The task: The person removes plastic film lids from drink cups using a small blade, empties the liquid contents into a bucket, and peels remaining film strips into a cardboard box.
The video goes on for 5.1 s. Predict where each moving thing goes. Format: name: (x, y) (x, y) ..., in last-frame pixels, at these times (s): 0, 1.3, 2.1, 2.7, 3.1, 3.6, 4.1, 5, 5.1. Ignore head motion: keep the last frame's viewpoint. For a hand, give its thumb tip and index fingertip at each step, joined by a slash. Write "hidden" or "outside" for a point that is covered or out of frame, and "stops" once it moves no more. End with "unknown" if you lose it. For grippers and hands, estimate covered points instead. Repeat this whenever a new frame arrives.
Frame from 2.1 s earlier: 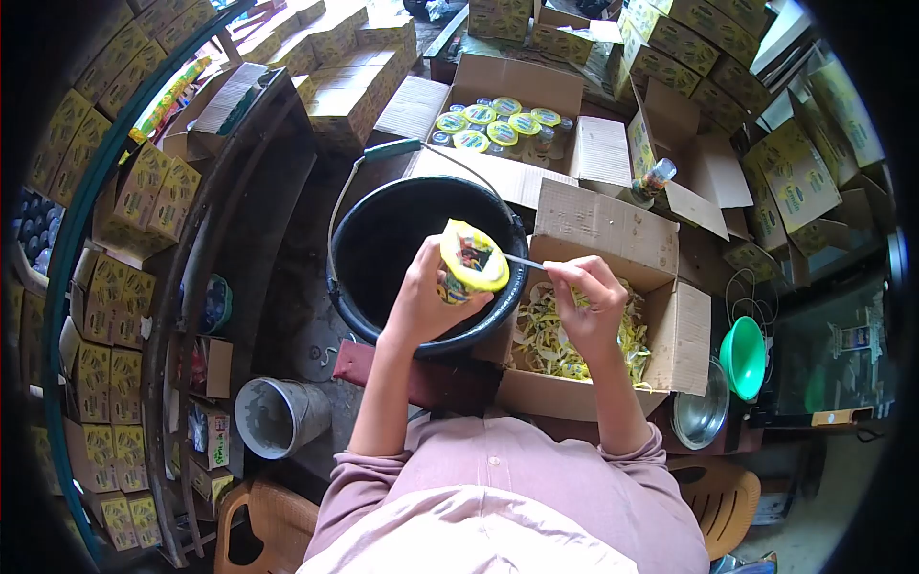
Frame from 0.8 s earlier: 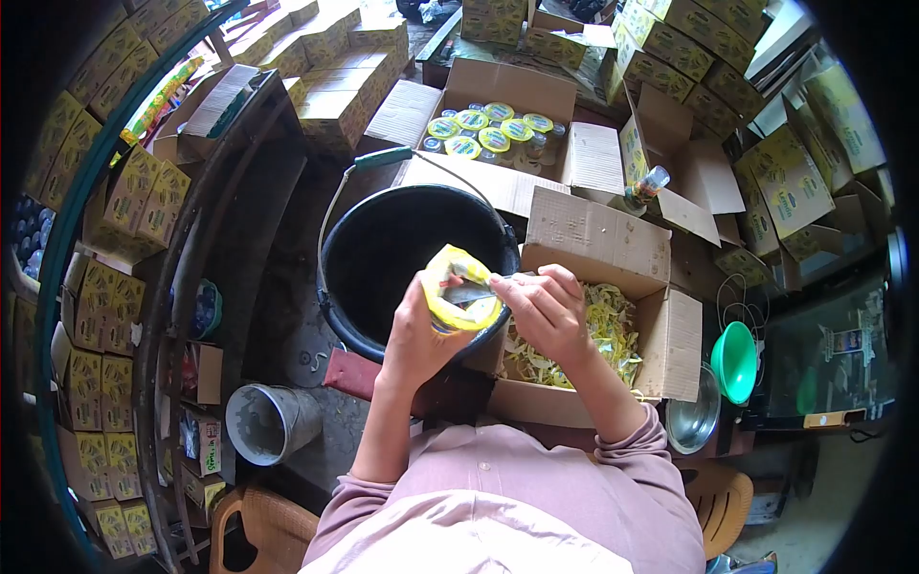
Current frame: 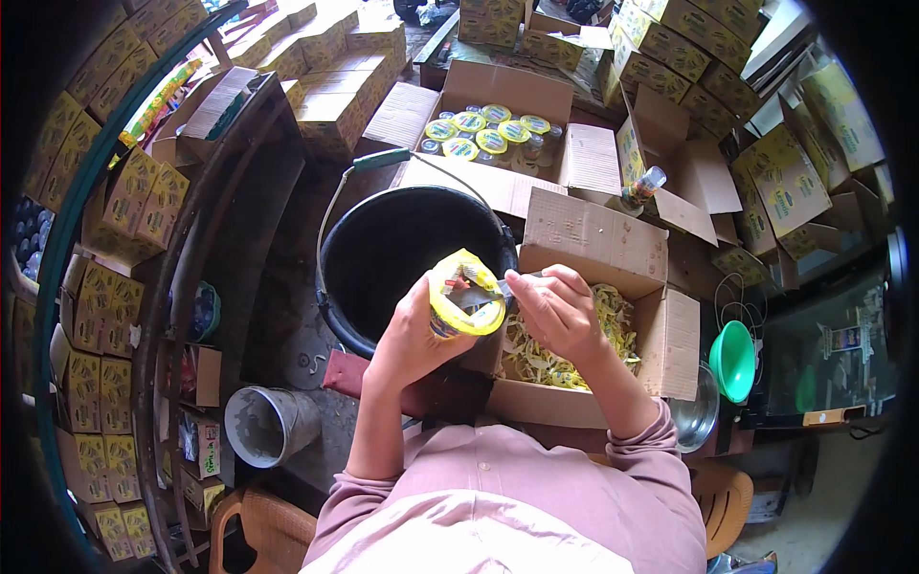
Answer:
clear plastic drink cup with yellow rim: (464, 297) (471, 315) (479, 304) (488, 355) (489, 311) (495, 307) (497, 337) (489, 373) (488, 372)
small metal blade: (492, 293) (514, 275) (496, 296) (507, 314) (533, 281) (531, 283) (544, 287) (510, 327) (508, 325)
yellow plastic film lid: (467, 287) (486, 296) (482, 298) (494, 341) (504, 288) (509, 287) (516, 310) (522, 339) (521, 339)
left hand: (475, 329)/(453, 274) (469, 355)/(481, 283) (497, 327)/(474, 272) (475, 396)/(510, 354) (472, 344)/(489, 273) (507, 341)/(497, 283) (500, 375)/(520, 312) (449, 357)/(525, 398) (445, 355)/(522, 393)
right hand: (521, 295)/(508, 270) (519, 288)/(508, 266) (525, 288)/(514, 272) (514, 317)/(512, 299) (543, 293)/(527, 273) (541, 292)/(525, 267) (536, 312)/(525, 296) (524, 330)/(519, 323) (522, 326)/(518, 321)

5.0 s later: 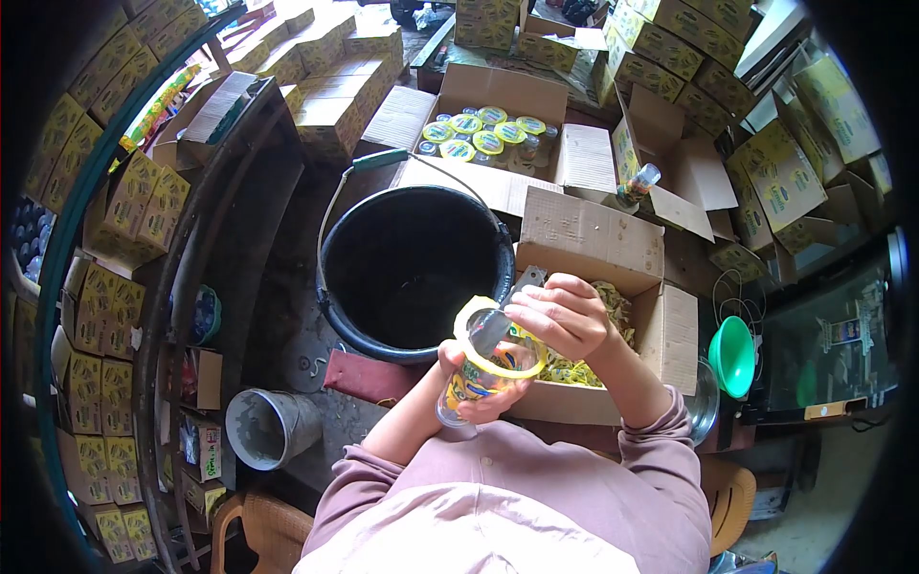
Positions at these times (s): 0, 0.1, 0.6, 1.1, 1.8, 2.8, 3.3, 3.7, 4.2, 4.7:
clear plastic drink cup with yellow rim: (487, 362) (485, 361) (463, 304) (440, 277) (454, 291) (469, 301) (469, 295) (468, 293) (472, 297) (468, 290)
small metal blade: (505, 313) (504, 312) (599, 273) (641, 336) (666, 382) stops
yellow plastic film lid: (518, 327) (517, 327) (592, 296) hidden hidden hidden hidden hidden hidden hidden
thin yellow film strip: hidden hidden hidden hidden hidden hidden (498, 317) (585, 320) hidden hidden
left hand: (447, 347)/(522, 385) (443, 345)/(519, 381) (475, 349)/(483, 291) (465, 306)/(447, 253) (466, 305)/(448, 261) (467, 317)/(459, 245) (475, 317)/(438, 235) (478, 315)/(443, 238) (478, 319)/(452, 242) (477, 312)/(442, 238)
right hand: (520, 319)/(514, 311) (518, 315)/(513, 310) (613, 280)/(615, 276) (636, 327)/(640, 301) (658, 386)/(675, 389) (451, 351)/(456, 301) (531, 323)/(517, 312) (591, 345)/(606, 301) (503, 317)/(507, 317) (589, 358)/(595, 314)

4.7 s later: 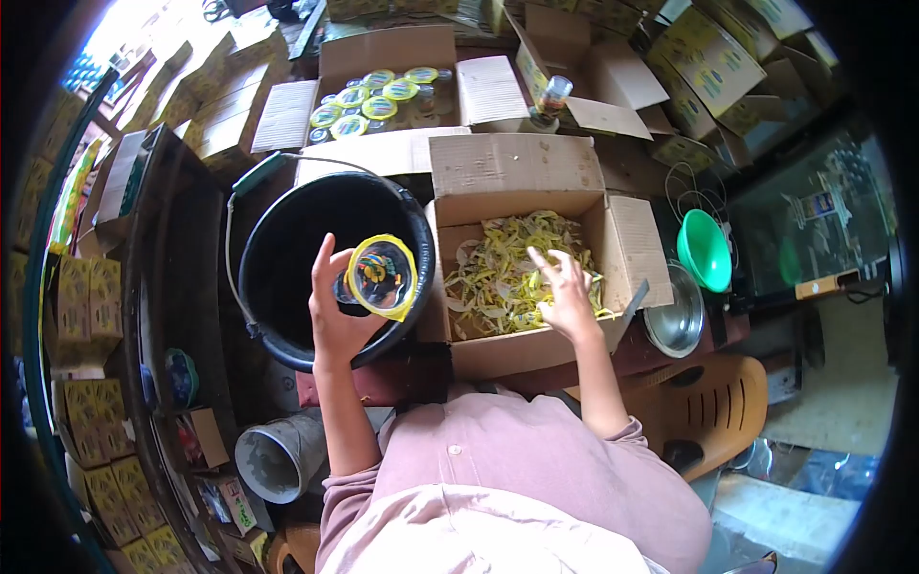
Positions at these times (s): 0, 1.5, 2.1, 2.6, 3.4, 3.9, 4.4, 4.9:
clear plastic drink cup with yellow rim: (376, 277) (365, 268) (359, 277) (337, 278) (351, 283) (354, 289) (347, 290) (338, 291)
small metal blade: (632, 306) (637, 300) (658, 302) (389, 224) (318, 240) (317, 232) (300, 237) (301, 247)
left hand: (397, 296)/(329, 234) (384, 290)/(335, 238) (388, 293)/(339, 255) (373, 297)/(313, 250) (393, 300)/(323, 260) (390, 308)/(337, 259) (384, 315)/(336, 259) (370, 313)/(329, 257)
right hand: (544, 299)/(535, 252) (640, 306)/(646, 312) (655, 314)/(659, 303) (429, 252)/(431, 239) (390, 268)/(384, 250) (391, 262)/(380, 242) (380, 265)/(367, 247) (378, 273)/(367, 255)

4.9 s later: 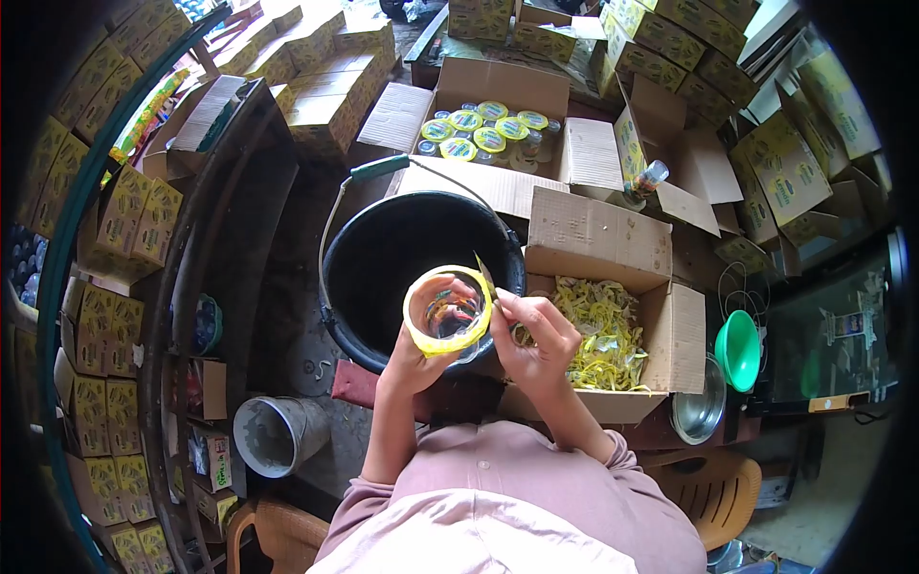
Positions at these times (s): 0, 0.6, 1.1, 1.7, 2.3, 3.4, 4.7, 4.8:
clear plastic drink cup with yellow rim: (448, 311) (462, 325) (453, 303) (487, 313) (608, 349) (636, 364) stops
small metal blade: (485, 277) (494, 279) (497, 273) (538, 282) (669, 357) (673, 364) (687, 348) (688, 347)
left hand: (473, 340)/(449, 278) (480, 357)/(472, 294) (486, 331)/(452, 274) (515, 346)/(490, 283) (622, 381)/(615, 324) (644, 388)/(635, 341) (641, 391)/(642, 341) (639, 392)/(644, 344)
right hand: (497, 309)/(499, 292) (502, 308)/(505, 287) (500, 303)/(505, 283) (538, 313)/(548, 291) (655, 380)/(672, 375) (670, 383)/(684, 379) (673, 374)/(690, 365) (675, 371)/(691, 361)

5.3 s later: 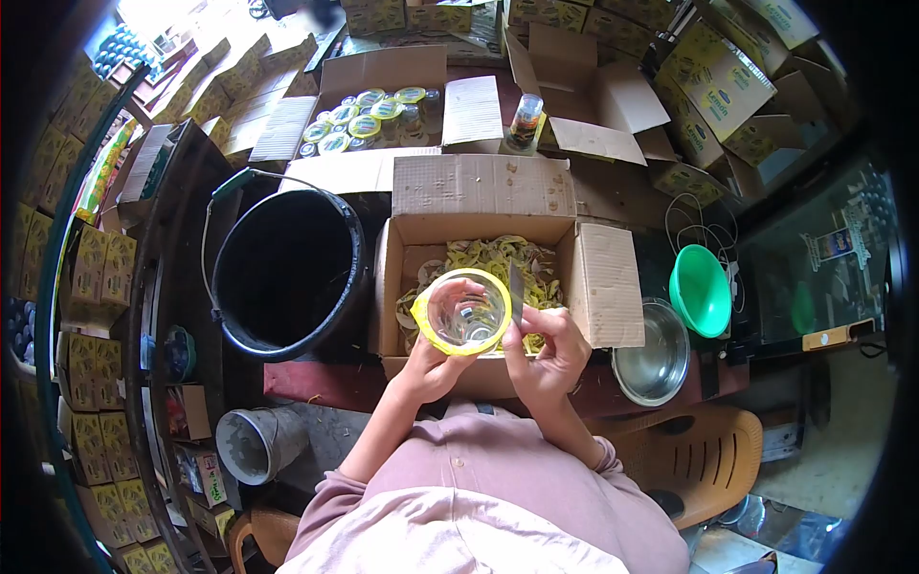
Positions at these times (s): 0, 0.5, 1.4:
right hand: (510, 324)/(520, 311) (520, 309)/(532, 294) (507, 315)/(512, 306)

